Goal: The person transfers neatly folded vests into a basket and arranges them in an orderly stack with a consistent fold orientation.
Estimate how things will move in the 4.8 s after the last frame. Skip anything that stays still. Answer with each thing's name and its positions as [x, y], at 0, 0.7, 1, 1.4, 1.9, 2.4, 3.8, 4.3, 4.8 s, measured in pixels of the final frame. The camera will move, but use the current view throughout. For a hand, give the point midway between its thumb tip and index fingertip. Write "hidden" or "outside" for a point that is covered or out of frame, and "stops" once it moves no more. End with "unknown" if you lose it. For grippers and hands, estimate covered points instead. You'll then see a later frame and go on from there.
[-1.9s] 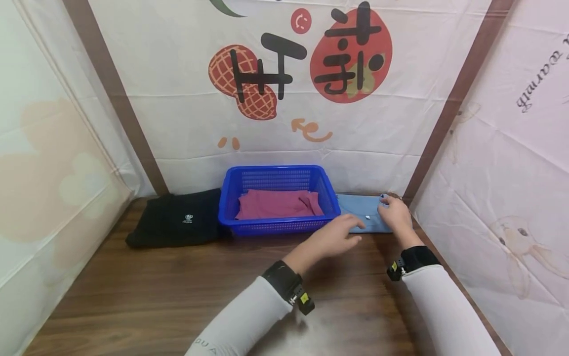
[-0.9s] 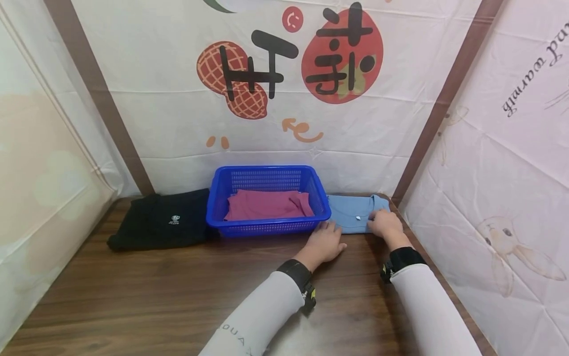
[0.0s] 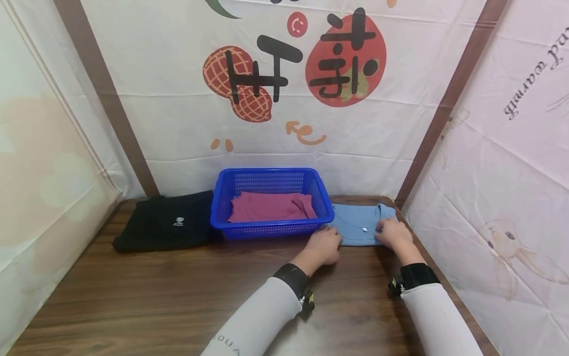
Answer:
folded light blue vest: [359, 224] [359, 231] [358, 234] [359, 241] [359, 248] [358, 252] [346, 259] [337, 263] [328, 265]
left hand: [326, 246] [328, 256] [330, 260] [331, 269] [330, 277] [329, 281] [314, 290] [305, 296] [295, 297]
right hand: [365, 232] [366, 239] [368, 242] [369, 247] [370, 255] [369, 259] [356, 267] [348, 270] [340, 272]

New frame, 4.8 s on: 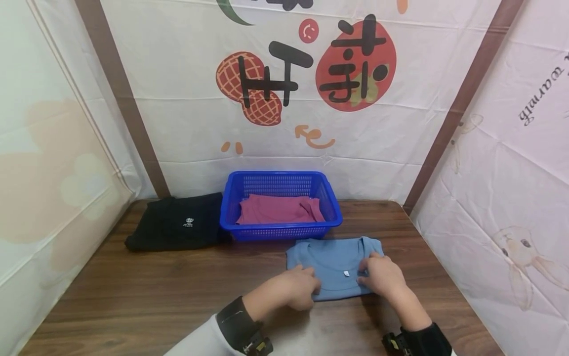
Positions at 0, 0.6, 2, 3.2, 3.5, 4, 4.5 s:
folded light blue vest: [336, 268] [326, 268] [300, 272] [286, 276] stops
left hand: [302, 300] [291, 298] [261, 299] [245, 300] [245, 296] [233, 270] [230, 268]
right hand: [348, 276] [337, 277] [311, 281] [299, 285] [300, 285] [317, 259] [320, 266]

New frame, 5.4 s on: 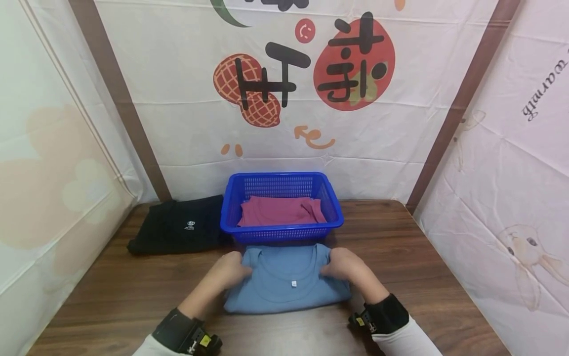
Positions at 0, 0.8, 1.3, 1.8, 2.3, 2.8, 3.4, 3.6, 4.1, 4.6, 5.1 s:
folded light blue vest: [287, 279] [286, 278] [287, 277] [289, 275] [290, 271] [289, 264] [289, 254] [290, 252] [288, 243] [287, 236] [288, 227]
left hand: [235, 269] [234, 264] [234, 262] [234, 258] [233, 257] [231, 250] [231, 240] [231, 237] [229, 227] [230, 220] [230, 213]
right hand: [316, 269] [314, 263] [316, 262] [322, 259] [326, 255] [327, 248] [326, 241] [326, 239] [323, 231] [321, 224] [321, 218]

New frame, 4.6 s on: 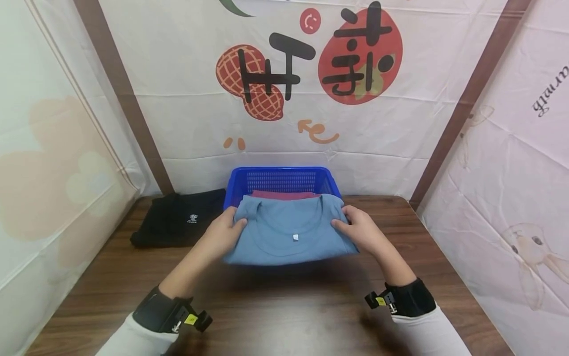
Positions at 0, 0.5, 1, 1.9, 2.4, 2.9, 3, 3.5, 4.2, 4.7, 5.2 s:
folded light blue vest: [290, 231] [291, 223] [289, 218] [288, 206] [286, 199] [286, 194] [285, 193] [285, 187] [285, 185] [283, 189] [285, 190]
left hand: [232, 215] [233, 208] [233, 204] [233, 193] [232, 188] [232, 183] [232, 182] [232, 177] [232, 174] [232, 178] [232, 179]
right hand: [324, 219] [324, 213] [322, 209] [319, 198] [317, 191] [316, 187] [316, 186] [315, 180] [314, 180] [314, 185] [315, 185]

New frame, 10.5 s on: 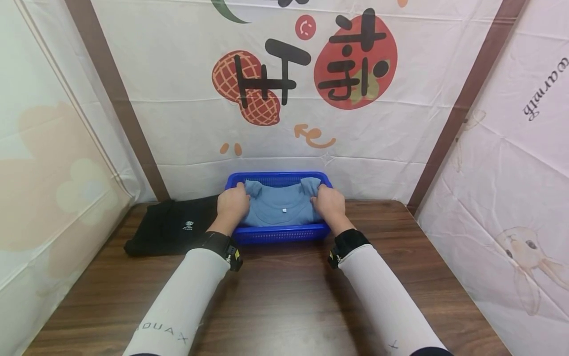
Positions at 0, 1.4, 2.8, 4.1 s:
left hand: [233, 190] [235, 197] [237, 203] [234, 198]

